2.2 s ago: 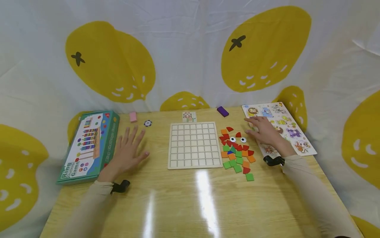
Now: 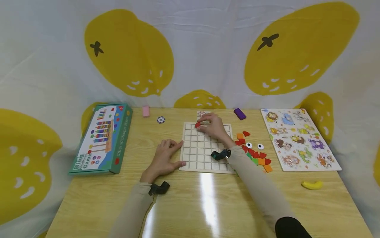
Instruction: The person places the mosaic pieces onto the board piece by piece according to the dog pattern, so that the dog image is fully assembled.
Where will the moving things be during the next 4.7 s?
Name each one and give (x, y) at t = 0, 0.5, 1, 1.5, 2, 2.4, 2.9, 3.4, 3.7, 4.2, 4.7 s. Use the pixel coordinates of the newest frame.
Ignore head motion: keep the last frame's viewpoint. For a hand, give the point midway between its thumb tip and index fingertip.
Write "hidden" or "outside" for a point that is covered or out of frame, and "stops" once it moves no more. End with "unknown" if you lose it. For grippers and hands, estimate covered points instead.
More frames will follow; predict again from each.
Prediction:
orange square tile: (240, 136) (240, 136) (240, 135) (240, 135) (239, 127) (214, 120) (202, 125) stops
right hand: (197, 124) (195, 126) (212, 121) (240, 134) (238, 124) (215, 120) (203, 126) (202, 127) (208, 124) (246, 131) (248, 134)

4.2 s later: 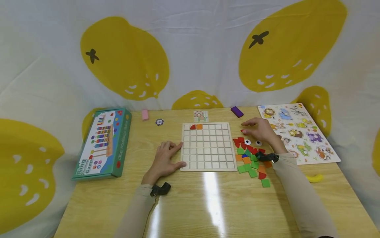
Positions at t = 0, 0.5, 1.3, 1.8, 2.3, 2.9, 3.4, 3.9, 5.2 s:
red quarter-circle tile: (243, 132) (245, 131) (218, 116) (207, 123) (206, 125) stops
red quarter-circle tile: (240, 139) (240, 139) (240, 139) (240, 139) (240, 139) (240, 139) (240, 139) (240, 138) (192, 128)
right hand: (243, 128) (245, 132) (218, 116) (206, 125) (206, 126) (206, 126) (236, 131) (242, 139) (193, 128)

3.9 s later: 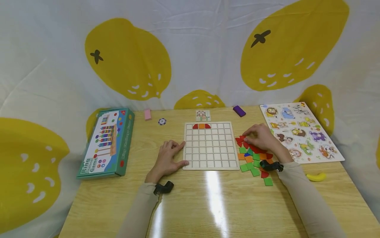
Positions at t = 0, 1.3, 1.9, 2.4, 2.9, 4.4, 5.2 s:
red quarter-circle tile: (242, 138) (195, 127) (189, 132) stops
green square tile: (243, 150) (243, 150) (243, 150) (243, 150) (243, 150) (198, 132) (188, 138)
right hand: (245, 138) (195, 127) (188, 132) (191, 131) (235, 143) (199, 133) (190, 138)

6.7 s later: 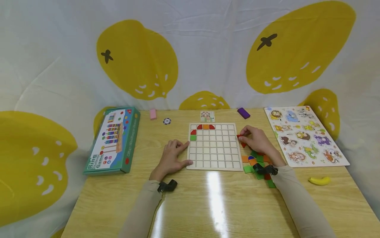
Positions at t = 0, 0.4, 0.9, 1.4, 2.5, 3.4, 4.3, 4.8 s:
red quarter-circle tile: (240, 137) (227, 129) (195, 140) (192, 142) stops
round white eye tile: (252, 142) (252, 142) (252, 142) (252, 142) (253, 141) (239, 127) (203, 131) (199, 131)
right hand: (241, 137) (226, 129) (195, 139) (191, 143) (255, 140) (239, 128) (202, 131) (199, 131)

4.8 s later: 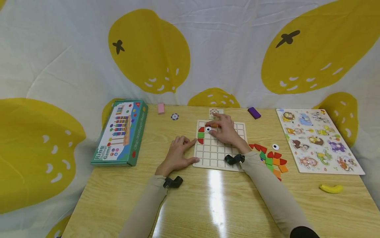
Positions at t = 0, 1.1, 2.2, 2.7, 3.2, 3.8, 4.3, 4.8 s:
round white eye tile: (275, 147) (275, 147) (276, 146) (273, 143) (264, 131) (225, 126) (219, 130) (220, 130)
right hand: (208, 129) (210, 130) (277, 148) (273, 144) (266, 133) (226, 126) (218, 131) (221, 131)

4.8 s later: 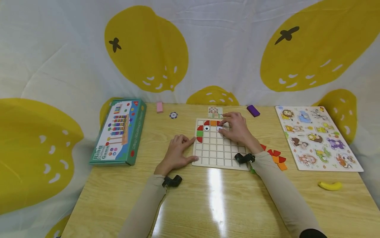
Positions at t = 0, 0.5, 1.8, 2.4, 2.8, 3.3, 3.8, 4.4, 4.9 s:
small red triangle tile: hidden hidden (251, 142) (230, 124) (214, 128) stops
right hand: (220, 129) (220, 130) (253, 143) (230, 124) (214, 129) (213, 129) (214, 130) (230, 128) (259, 146)

